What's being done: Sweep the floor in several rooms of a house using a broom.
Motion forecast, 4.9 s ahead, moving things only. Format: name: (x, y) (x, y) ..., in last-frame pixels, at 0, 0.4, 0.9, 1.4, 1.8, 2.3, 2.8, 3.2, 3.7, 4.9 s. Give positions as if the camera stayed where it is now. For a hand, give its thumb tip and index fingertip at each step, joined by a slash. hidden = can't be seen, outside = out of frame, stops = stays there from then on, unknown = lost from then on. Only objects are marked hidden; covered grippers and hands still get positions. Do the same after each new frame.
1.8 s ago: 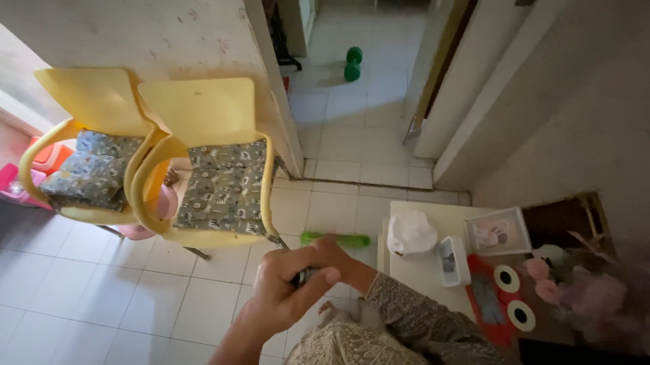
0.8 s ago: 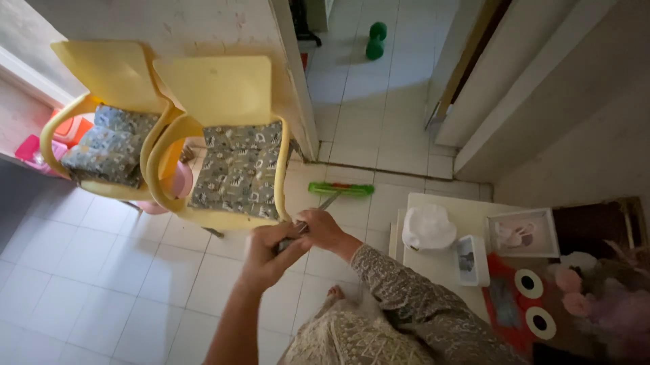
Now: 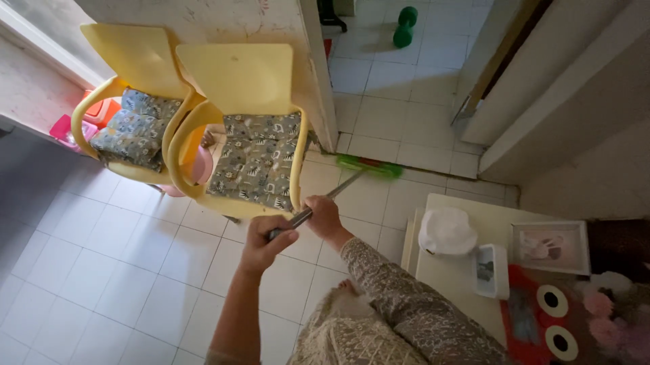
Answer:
green broom with metal handle: (340, 189) (329, 177) (334, 169) (319, 166) (330, 171) (339, 169) (361, 190) (408, 150) (457, 175) (436, 146)
left hand: (295, 235)/(288, 236) (296, 228)/(288, 229) (293, 224)/(284, 224) (281, 216)/(277, 216) (261, 220)/(260, 215) (304, 215)/(297, 216) (294, 234)/(286, 234) (336, 204)/(330, 190) (454, 170)/(440, 172) (379, 114)/(371, 118)
right hand: (299, 211)/(307, 212) (295, 202)/(301, 204) (299, 197)/(304, 199) (285, 193)/(291, 193) (289, 199)/(294, 201) (305, 194)/(313, 193) (313, 216)/(316, 216) (350, 173)/(358, 176) (444, 182)/(453, 176) (395, 146)/(393, 143)

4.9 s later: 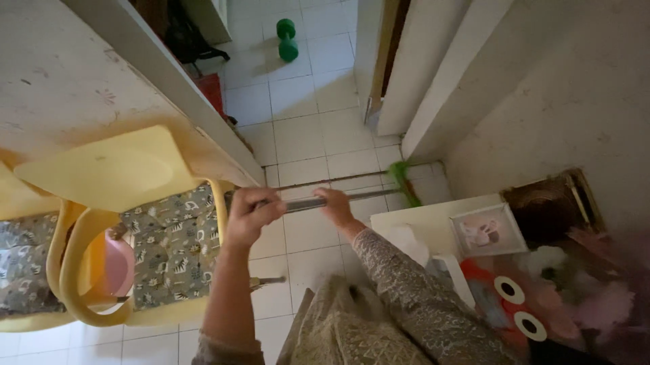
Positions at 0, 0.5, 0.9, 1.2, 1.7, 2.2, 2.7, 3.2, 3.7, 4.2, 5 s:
green broom with metal handle: (355, 197) (281, 237) (195, 327) (246, 258) (271, 333) (289, 290) outside outside outside outside outside
left hand: (282, 207)/(276, 213) (196, 242)/(193, 264) outside (228, 315)/(227, 317) outside outside outside outside outside outside outside
right hand: (317, 196)/(314, 194) (247, 249)/(237, 242) (218, 308)/(215, 311) (241, 281)/(242, 273) (241, 344)/(242, 329) (277, 292)/(290, 288) outside outside outside outside outside

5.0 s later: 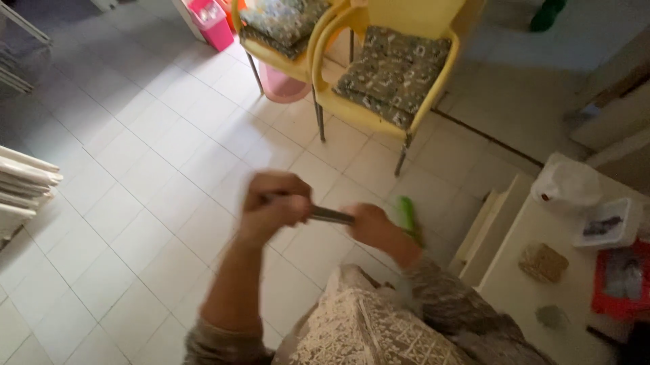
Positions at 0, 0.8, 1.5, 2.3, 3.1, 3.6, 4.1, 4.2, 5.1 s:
green broom with metal handle: (337, 217) (290, 219) (278, 255) (309, 231) (301, 270) (239, 250) (312, 262) (334, 264) (372, 311)
left hand: (302, 203)/(302, 209) (295, 265)/(284, 266) (231, 346)/(223, 328) (272, 271)/(258, 272) (233, 327)/(218, 319) outside/(226, 364) (250, 288)/(253, 285) (291, 278)/(281, 284) outside
right hand: (349, 220)/(346, 221) (268, 245)/(264, 246) (284, 254)/(285, 248) (263, 255)/(262, 249) (250, 290)/(249, 287) (230, 294)/(224, 281) (324, 255)/(326, 250) (342, 255)/(340, 251) (337, 274)/(338, 276)

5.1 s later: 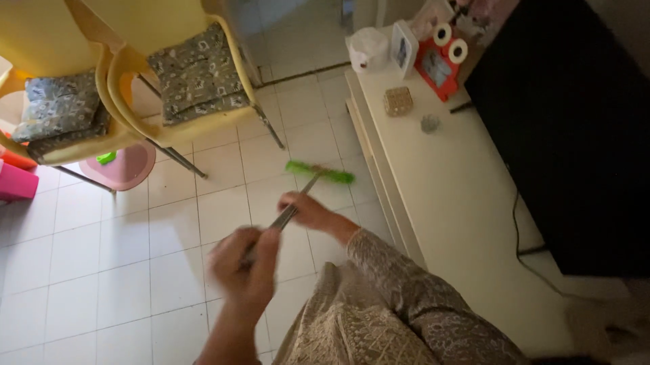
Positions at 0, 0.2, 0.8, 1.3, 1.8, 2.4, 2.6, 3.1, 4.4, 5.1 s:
green broom with metal handle: (307, 190) (338, 226) outside outside outside outside outside outside outside outside
left hand: (270, 230)/(265, 241) (291, 264)/(287, 279) outside outside outside outside outside unknown
right hand: (280, 213)/(283, 214) (302, 236)/(312, 238) outside outside outside outside outside outside outside outside

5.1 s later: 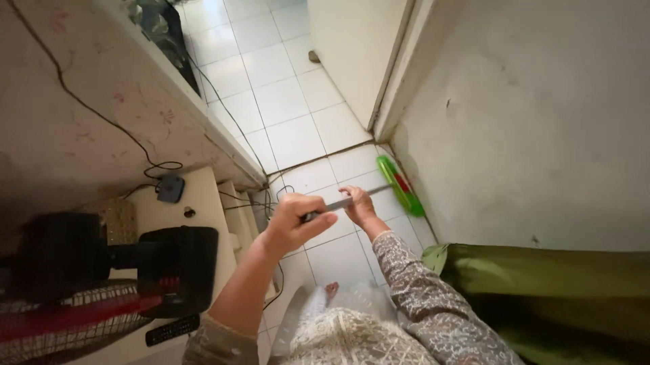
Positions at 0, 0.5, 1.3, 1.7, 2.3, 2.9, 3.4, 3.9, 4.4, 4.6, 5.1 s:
green broom with metal handle: (343, 203) (335, 133) (337, 55) (316, 56) (278, 5) outside outside outside outside outside outside
cream door with metal handle: (355, 51) (355, 51) (355, 51) (355, 51) (355, 51) (355, 51) (355, 51) outside outside outside outside
left hand: (335, 219)/(319, 223) (321, 113)/(307, 121) (350, 43)/(322, 42) (313, 13)/(302, 27) outside outside outside outside outside outside outside
right hand: (345, 195)/(341, 189) (331, 144)/(329, 146) (302, 115)/(301, 120) (313, 87)/(310, 89) (270, 59)/(271, 64) (288, 17)/(285, 20) (261, 8)/(261, 12) outside outside outside outside

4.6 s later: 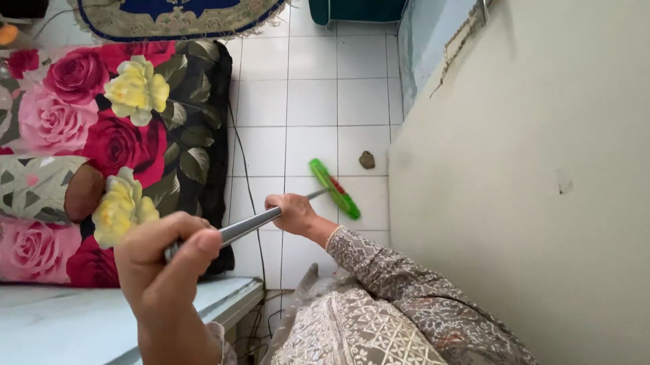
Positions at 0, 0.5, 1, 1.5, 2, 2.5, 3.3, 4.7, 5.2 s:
green broom with metal handle: (272, 214) (311, 187) (321, 169) (317, 129) (317, 119) (267, 106) (313, 84) (343, 30) (274, 32)
small brown doorstop stone: (367, 159) (367, 159) (367, 159) (369, 153) (385, 144) (383, 138) stops
left hand: (208, 236)/(204, 246) (220, 183)/(210, 194) (325, 129)/(319, 114) (266, 54)/(265, 82) (264, 65)/(264, 86) (235, 44)/(222, 62) (289, 35)/(285, 57) (349, 51)/(335, 60) outside
right hand: (272, 210)/(270, 212) (316, 195)/(311, 195) (311, 186)/(309, 187) (314, 144)/(311, 149) (320, 136)/(317, 139) (266, 131)/(264, 131) (318, 111)/(318, 106) (339, 81)/(334, 68) (274, 85)/(279, 79)

